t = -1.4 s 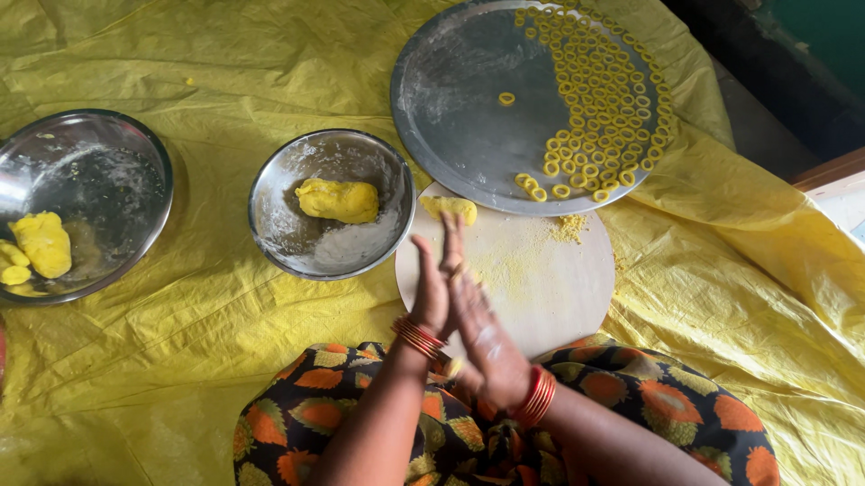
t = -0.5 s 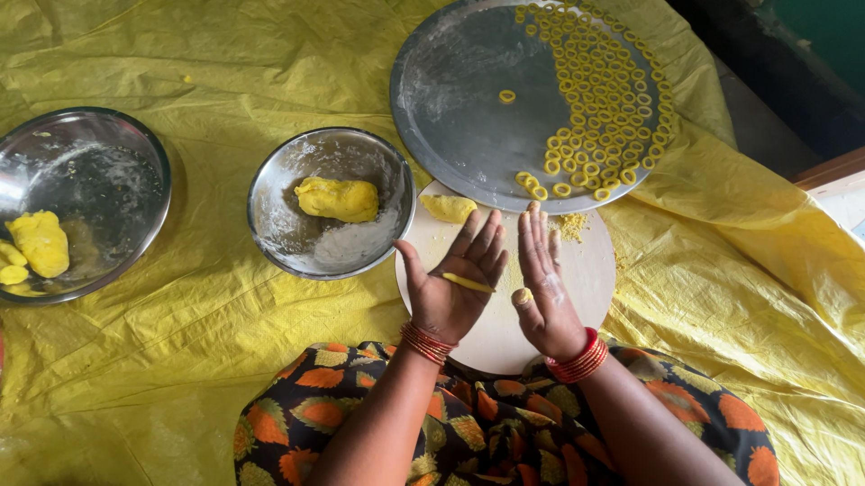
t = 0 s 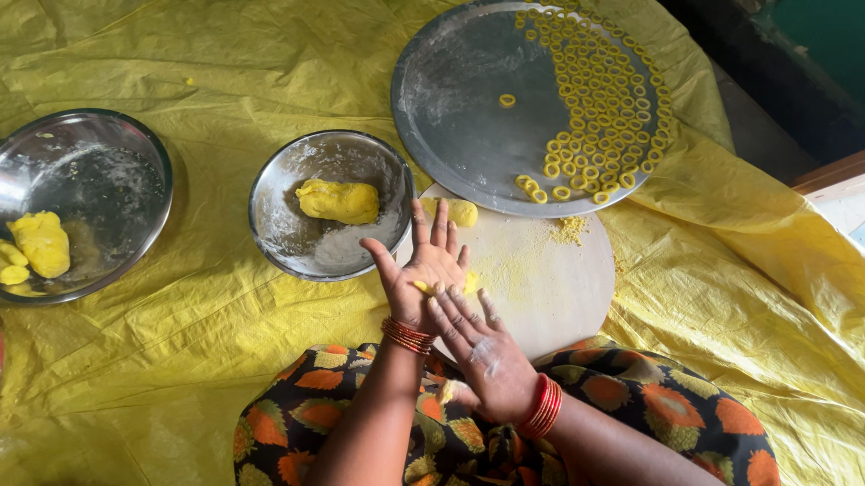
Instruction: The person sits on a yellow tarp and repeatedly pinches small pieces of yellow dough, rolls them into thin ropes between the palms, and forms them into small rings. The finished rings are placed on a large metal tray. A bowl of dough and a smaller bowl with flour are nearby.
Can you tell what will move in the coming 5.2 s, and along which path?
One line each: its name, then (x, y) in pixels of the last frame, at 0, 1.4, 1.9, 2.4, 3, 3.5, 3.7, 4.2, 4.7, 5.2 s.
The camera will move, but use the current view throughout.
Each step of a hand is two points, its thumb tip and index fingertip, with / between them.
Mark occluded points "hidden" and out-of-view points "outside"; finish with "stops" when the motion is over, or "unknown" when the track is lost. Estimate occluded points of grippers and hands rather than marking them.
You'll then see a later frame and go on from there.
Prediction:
yellow dough rope shaped into a ring: (424, 288) (435, 275) (483, 280) (476, 275) (481, 280) (471, 283) (448, 274) (461, 273) stops
left hand: (360, 245)/(420, 194) (383, 243)/(459, 204) (425, 245)/(506, 231) (420, 244)/(509, 237) (410, 241)/(497, 229) (390, 239)/(481, 212) (379, 243)/(455, 201) (388, 247)/(457, 209) (393, 245)/(463, 209) (386, 245)/(457, 203)
right hand: (439, 391)/(439, 300) (441, 361)/(456, 273) (471, 315)/(491, 236) (459, 329)/(484, 244) (484, 308)/(499, 231) (495, 317)/(497, 238) (452, 345)/(467, 263) (456, 337)/(478, 251) (455, 336)/(475, 251) (454, 338)/(471, 250)

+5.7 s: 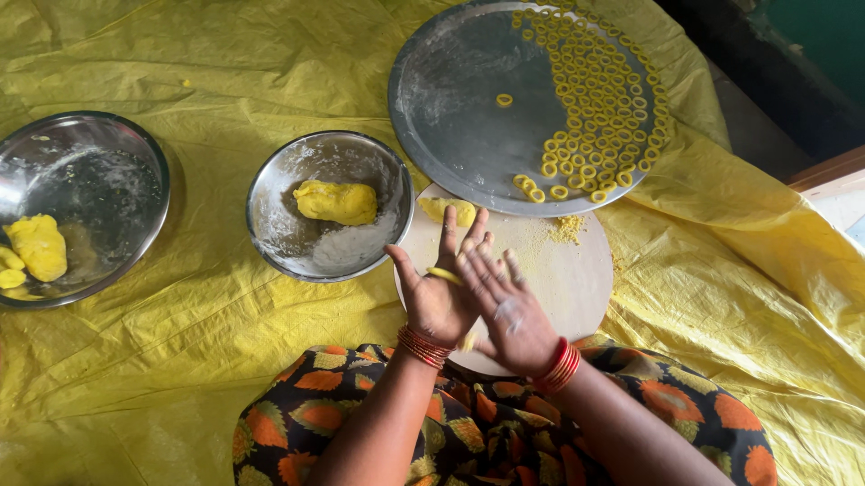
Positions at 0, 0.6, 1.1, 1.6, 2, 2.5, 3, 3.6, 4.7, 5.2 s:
yellow dough rope shaped into a ring: (446, 275) (470, 271) (464, 263) (493, 251) (497, 253) (504, 259) (503, 265) (505, 271) (498, 272) (505, 274)
left hand: (381, 250)/(451, 208) (394, 241)/(472, 212) (420, 238)/(465, 215) (472, 258)/(483, 231) (473, 245)/(480, 241) (486, 261)/(478, 236) (489, 262)/(490, 242) (501, 274)/(502, 265) (495, 260)/(494, 273) (496, 266)/(498, 277)
right hand: (450, 350)/(465, 253) (476, 304)/(497, 228) (492, 286)/(492, 270) (526, 256)/(524, 247) (527, 259)/(527, 240) (537, 251)/(541, 233) (520, 262)/(515, 252) (512, 272)/(513, 254) (515, 267)/(512, 258) (509, 268)/(508, 261)

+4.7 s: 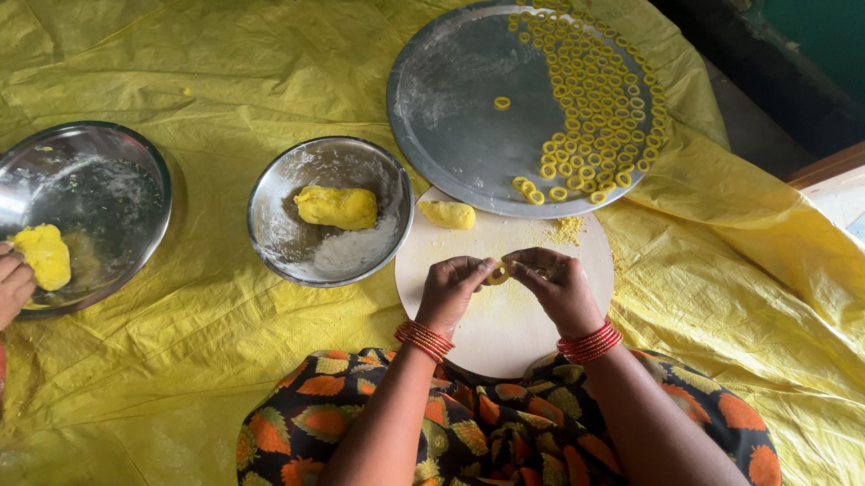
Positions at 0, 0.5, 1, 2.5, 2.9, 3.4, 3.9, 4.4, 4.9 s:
yellow dough rope shaped into a ring: (496, 274) (503, 275) (499, 268) (532, 215) (547, 191) (547, 191) (547, 191) (547, 191) hidden
left hand: (493, 262)/(492, 275) (494, 268)/(496, 279) (487, 256)/(489, 277) (496, 268)/(482, 246) (498, 271)/(482, 246) (500, 341)/(485, 293) (494, 376)/(483, 323) (482, 354)/(476, 309) (491, 322)/(483, 289)
right hand: (513, 268)/(510, 260) (507, 270)/(506, 263) (508, 270)/(506, 258) (547, 229)/(554, 204) (524, 250)/(522, 239) (493, 302)/(488, 258) (525, 282)/(522, 265) (536, 248)/(542, 233) (533, 209)/(536, 195)

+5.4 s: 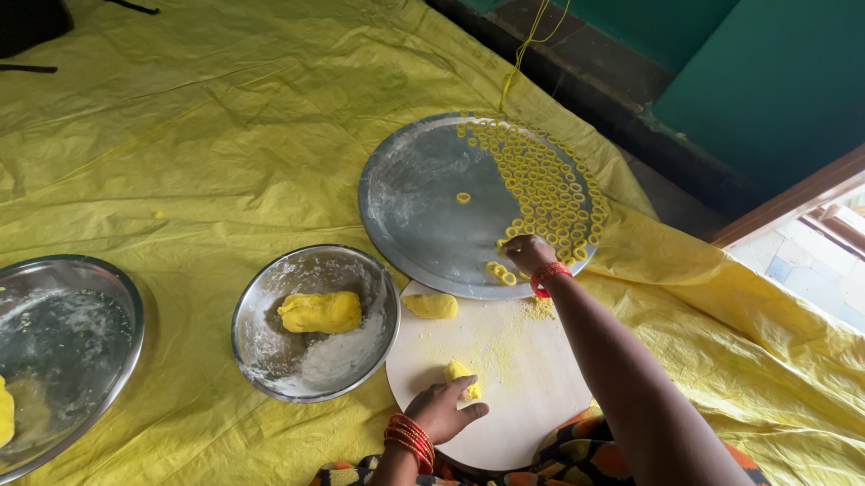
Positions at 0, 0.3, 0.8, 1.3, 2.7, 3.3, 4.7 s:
small yellow dough lump: (464, 379) (463, 379) (462, 377) (462, 377) (461, 377) (461, 372) (487, 377)
small yellow dough ring: hidden hidden hidden (499, 274) (495, 212) stops
right hand: (504, 250)/(501, 245) (505, 277)/(508, 272) (499, 240)/(498, 231) (501, 273)/(504, 266) (513, 266)/(497, 237) (532, 252)/(525, 242) (507, 392)/(501, 360)

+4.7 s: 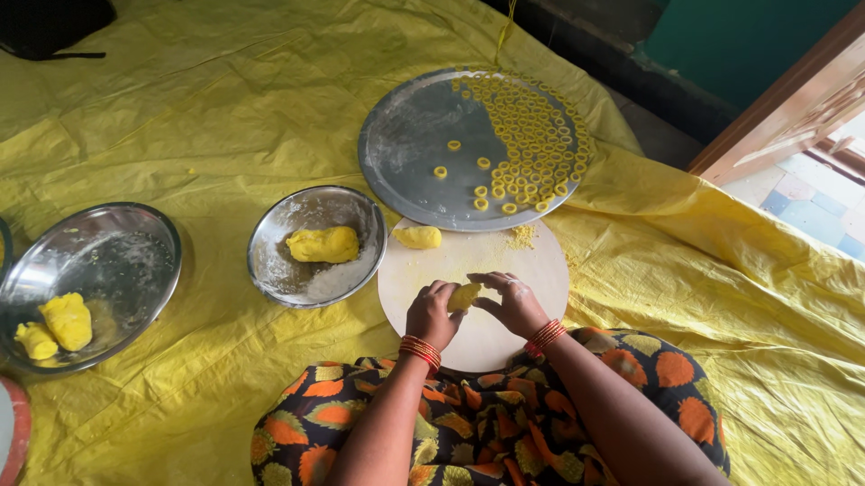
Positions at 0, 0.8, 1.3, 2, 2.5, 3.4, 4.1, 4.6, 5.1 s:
small yellow dough lump: (464, 296) (456, 297) (439, 296) (451, 305) stops
pinch of yellow dough: hidden hidden (493, 267) (495, 276) (481, 295) (494, 270) (485, 283) hidden hidden
left hand: (463, 312)/(458, 287) (463, 309)/(450, 283) (456, 302)/(421, 286) (469, 300)/(457, 287) (471, 295)/(473, 294) (436, 295)/(438, 301) (453, 269)/(443, 255) (464, 276)/(463, 260) (429, 269)/(449, 260)
right hand: (477, 303)/(472, 276) (474, 301)/(477, 289) (512, 273)/(499, 266) (499, 279)/(494, 274) (483, 303)/(480, 292) (508, 281)/(499, 267) (498, 287)/(484, 282) (470, 319)/(485, 305) (471, 310)/(473, 300)

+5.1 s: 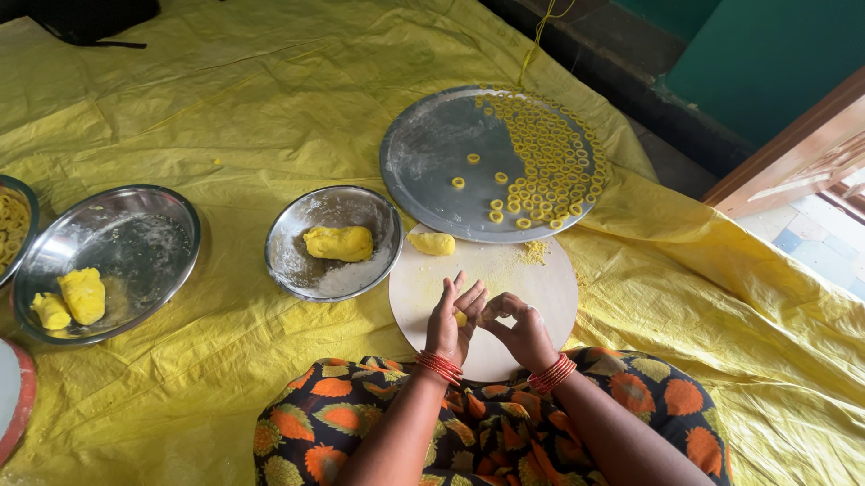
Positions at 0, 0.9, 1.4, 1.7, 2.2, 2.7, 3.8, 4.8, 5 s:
pinch of yellow dough: hidden hidden hidden hidden hidden hidden hidden (442, 321) (413, 336)
left hand: (443, 280)/(462, 273) (432, 286)/(464, 264) (451, 306)/(492, 285) (410, 295)/(431, 261) (450, 306)/(473, 274) (448, 307)/(477, 281) (407, 296)/(431, 270) (384, 294)/(440, 261) (363, 289)/(410, 250)
right hand: (481, 325)/(484, 315) (461, 337)/(473, 283) (499, 303)/(523, 260) (460, 402)/(472, 327) (476, 337)/(513, 278) (489, 332)/(508, 277) (445, 399)/(451, 317) (444, 367)/(457, 292) (434, 430)/(425, 345)

